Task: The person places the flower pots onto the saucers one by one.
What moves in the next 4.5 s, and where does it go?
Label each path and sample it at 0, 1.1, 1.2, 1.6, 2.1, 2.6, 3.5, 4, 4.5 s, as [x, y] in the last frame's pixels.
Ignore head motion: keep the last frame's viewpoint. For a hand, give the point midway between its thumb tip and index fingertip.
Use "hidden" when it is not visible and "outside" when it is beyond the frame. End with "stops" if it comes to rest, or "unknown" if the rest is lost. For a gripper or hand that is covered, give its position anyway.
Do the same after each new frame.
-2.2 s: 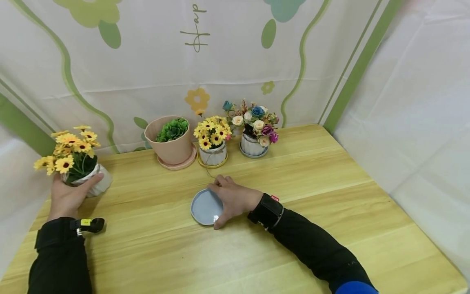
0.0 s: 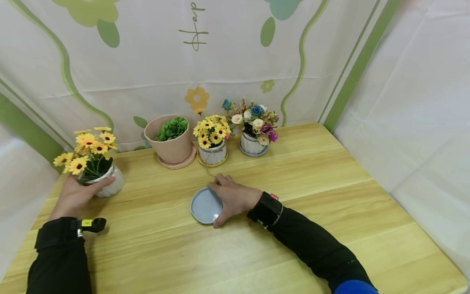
white ribbed pot of yellow daisies: [96, 167] [111, 166] [113, 166] [120, 166] [126, 166] [130, 166] [147, 168] [153, 168] [161, 171]
left hand: [95, 167] [109, 168] [111, 168] [118, 167] [125, 167] [130, 167] [149, 170] [155, 170] [163, 171]

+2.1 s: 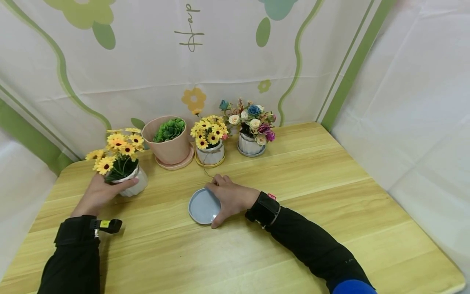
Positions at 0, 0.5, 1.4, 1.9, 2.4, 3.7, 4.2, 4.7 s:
white ribbed pot of yellow daisies: [123, 167] [128, 167] [145, 169] [151, 169] [158, 172] [176, 176] [175, 177] [180, 178]
left hand: [123, 168] [128, 169] [147, 172] [153, 171] [161, 172] [180, 179] [178, 179] [182, 182]

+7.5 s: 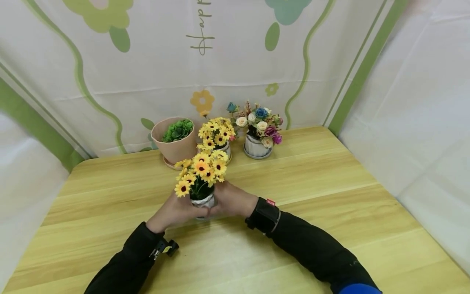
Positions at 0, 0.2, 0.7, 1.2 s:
white ribbed pot of yellow daisies: [202, 189] [201, 185] [199, 175] hidden
blue-grey saucer: [205, 215] [203, 211] [199, 201] hidden
left hand: [208, 197] [207, 192] [204, 182] unknown
right hand: [197, 204] [196, 200] [196, 190] unknown

